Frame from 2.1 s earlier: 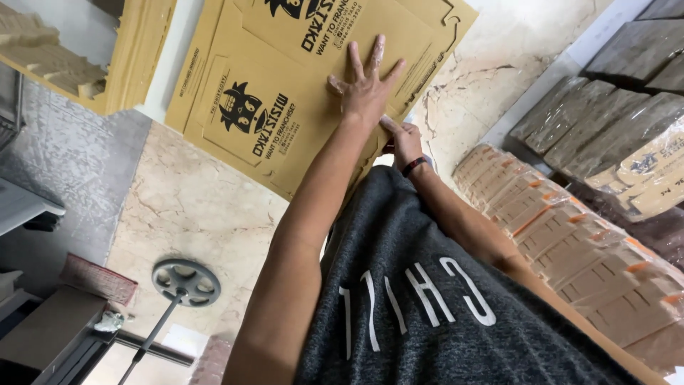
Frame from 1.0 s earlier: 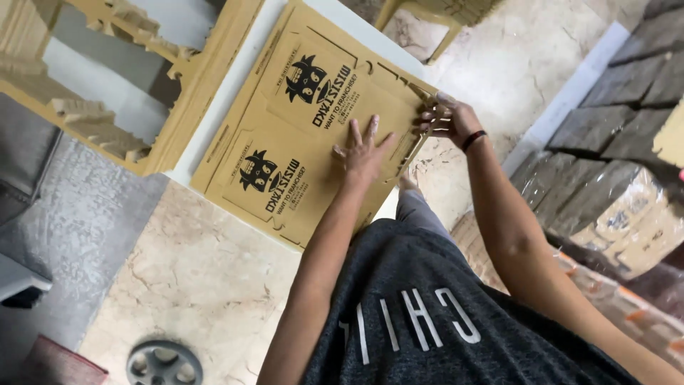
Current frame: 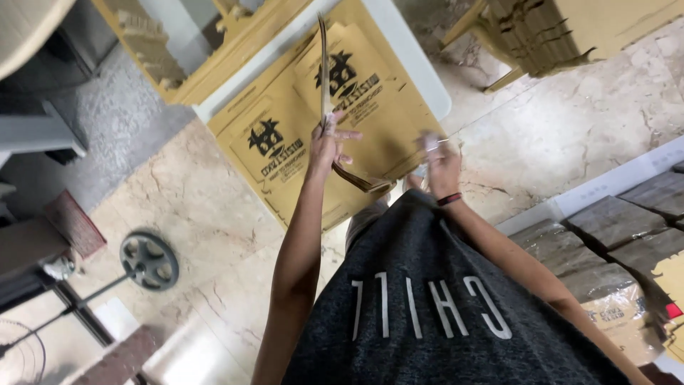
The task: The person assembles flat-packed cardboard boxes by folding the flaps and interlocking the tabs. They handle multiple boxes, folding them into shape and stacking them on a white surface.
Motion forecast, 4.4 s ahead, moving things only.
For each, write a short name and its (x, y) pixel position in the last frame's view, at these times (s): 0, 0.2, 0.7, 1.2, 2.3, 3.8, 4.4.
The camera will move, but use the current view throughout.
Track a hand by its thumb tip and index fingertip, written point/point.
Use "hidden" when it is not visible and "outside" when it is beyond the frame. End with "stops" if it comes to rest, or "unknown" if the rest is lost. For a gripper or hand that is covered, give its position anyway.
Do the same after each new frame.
bunch of printed die-cut cardboard sheets: (321, 126) (317, 134) (309, 138) (304, 139) (338, 167) (342, 138) (323, 136)
left hand: (330, 117)/(341, 115) (307, 137)/(319, 130) (302, 139)/(316, 137) (359, 121)/(344, 111) (358, 223)/(357, 219) unknown
right hand: (419, 142)/(420, 142) (455, 144)/(451, 156) (420, 156)/(423, 166) (470, 141)/(437, 153) (482, 192)/(481, 191) (384, 200)/(380, 208) (398, 184)/(399, 197)

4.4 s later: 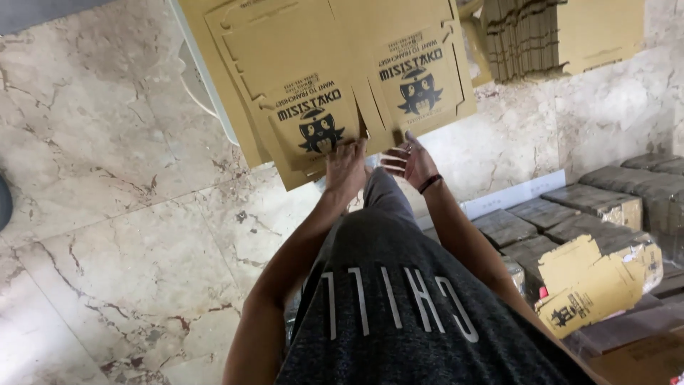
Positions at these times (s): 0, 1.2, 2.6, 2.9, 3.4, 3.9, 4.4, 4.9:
bunch of printed die-cut cardboard sheets: (342, 53) (344, 51) (342, 17) (348, 32) (346, 45) (350, 55) (345, 44) (349, 44)
left hand: (365, 168)/(363, 143) (384, 151)/(385, 150) (309, 88)/(294, 35) (313, 92)/(296, 35) (345, 80)/(335, 59) (347, 56)/(362, 10) (352, 58)/(364, 10) (354, 58)/(364, 9)
right hand: (405, 131)/(398, 149) (346, 100)/(355, 119) (364, 79)/(355, 95) (362, 86)/(357, 100) (343, 99)/(344, 115) (355, 95)/(349, 101) (356, 87)/(350, 100) (354, 82)/(353, 94)

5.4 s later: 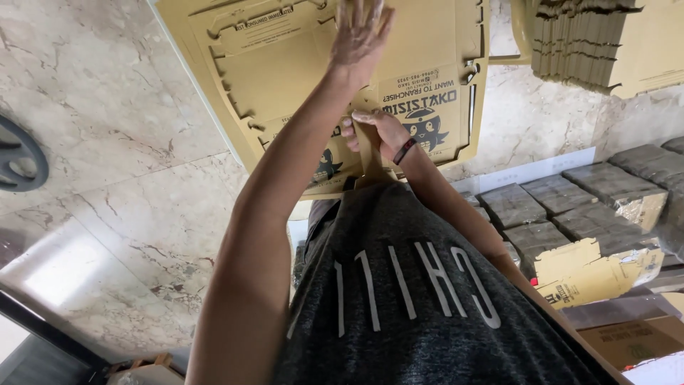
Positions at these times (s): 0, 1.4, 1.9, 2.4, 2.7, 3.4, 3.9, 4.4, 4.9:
bunch of printed die-cut cardboard sheets: (347, 83) (345, 84) (341, 84) (346, 89) (347, 112) (359, 147) (373, 138) (350, 98) (341, 102)
left hand: (359, 40)/(392, 4) outside (248, 83)/(217, 47) (283, 54)/outside (266, 78)/(240, 33) (266, 196)/(260, 192) (343, 245)/(359, 216) (441, 168)/(436, 155) (444, 142)/(447, 135)
right hand: (351, 112)/(351, 120) (347, 116)/(351, 127) (462, 158)/(464, 168) (364, 165)/(359, 161) (375, 178)/(378, 170) (416, 164)/(419, 145) (436, 103)/(439, 70) unknown

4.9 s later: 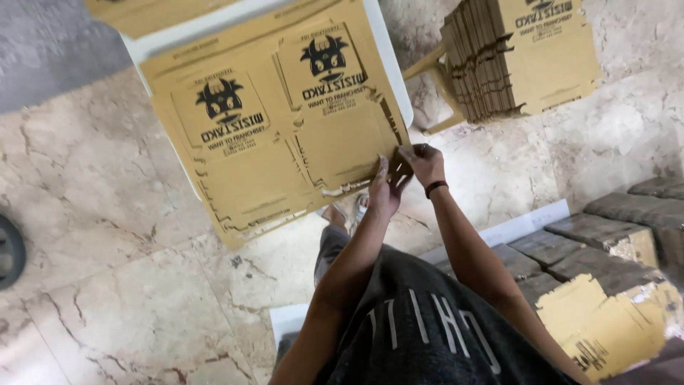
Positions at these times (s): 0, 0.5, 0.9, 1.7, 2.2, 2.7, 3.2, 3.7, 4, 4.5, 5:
bunch of printed die-cut cardboard sheets: (286, 126) (285, 125) (285, 118) (283, 115) (287, 115) (292, 119) (284, 119) (289, 117) (284, 119) (283, 105) (273, 80)
bunch of flat printed cardboard box blanks: hidden hidden hidden hidden hidden hidden hidden hidden (340, 106) (340, 91) (344, 81)
left hand: (383, 154)/(389, 153) (255, 198)/(239, 194) (212, 191)/(202, 189) (221, 231)/(214, 222) (220, 222)/(212, 212) (197, 199)/(184, 189) (223, 205)/(213, 183) (244, 181)/(238, 162) (383, 197)/(381, 148) (383, 166)/(375, 168) (388, 156)/(361, 165)
right hand: (396, 146)/(406, 144) (396, 138)/(407, 134) (407, 139)/(410, 137) (407, 141)/(411, 133) (407, 143)/(414, 135) (409, 147)/(415, 143) (409, 144)/(411, 133) (409, 144)/(413, 144) (399, 141)/(408, 137) (410, 147)/(400, 160) (392, 153)/(393, 156)

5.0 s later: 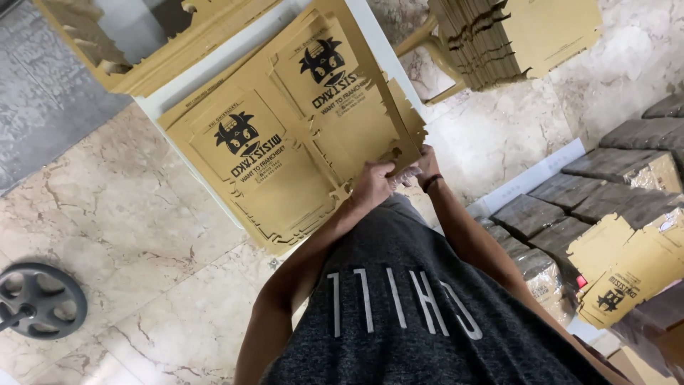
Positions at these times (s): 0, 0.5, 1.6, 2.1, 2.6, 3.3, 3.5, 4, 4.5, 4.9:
bunch of printed die-cut cardboard sheets: (299, 130) (298, 139) (315, 128) (312, 135) (311, 141) (299, 153) (298, 145) (302, 154) (311, 159) (313, 160)
bunch of flat printed cardboard box blanks: (353, 102) (487, 74) outside (481, 47) stops
left hand: (416, 178)/(391, 188) (424, 172)/(404, 174) (410, 171)/(409, 155) (365, 216)/(353, 204) (296, 246)/(258, 227) (286, 259)/(267, 237) (284, 253)/(278, 238) (285, 258)/(279, 241) (277, 254)/(275, 242) (271, 246)/(257, 237)
right hand: (407, 153)/(408, 155) (528, 127)/(522, 137) (591, 28)/(584, 40) (558, 70)/(561, 93) (420, 136)/(432, 118) (367, 194)/(364, 187) (365, 194)/(367, 192) (369, 200)/(366, 191) (371, 186)/(369, 197) (417, 166)/(421, 170)

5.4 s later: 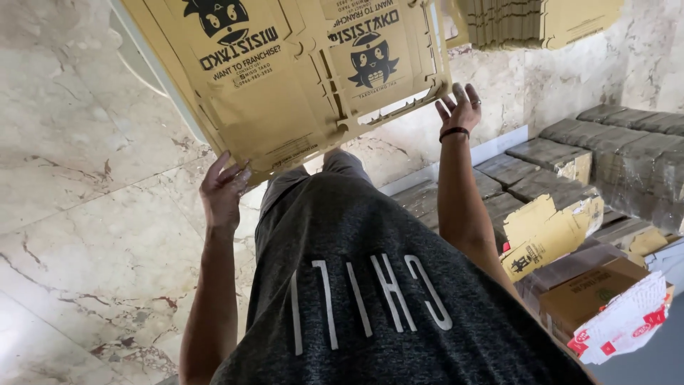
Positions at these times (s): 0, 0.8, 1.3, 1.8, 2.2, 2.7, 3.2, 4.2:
left hand: (251, 171)/(227, 151) (235, 163)/(220, 148) (236, 171)/(224, 157) (238, 175)/(225, 161) (237, 162)/(225, 148) (238, 172)/(226, 161) (248, 169)/(228, 156) (242, 167)/(225, 154)
right hand: (455, 86)/(467, 87) (455, 74)/(463, 67) (470, 61)/(478, 53) (472, 82)/(479, 75) (463, 76)/(469, 70) (453, 85)/(458, 82) (451, 81)/(456, 77) (462, 79)/(467, 73)

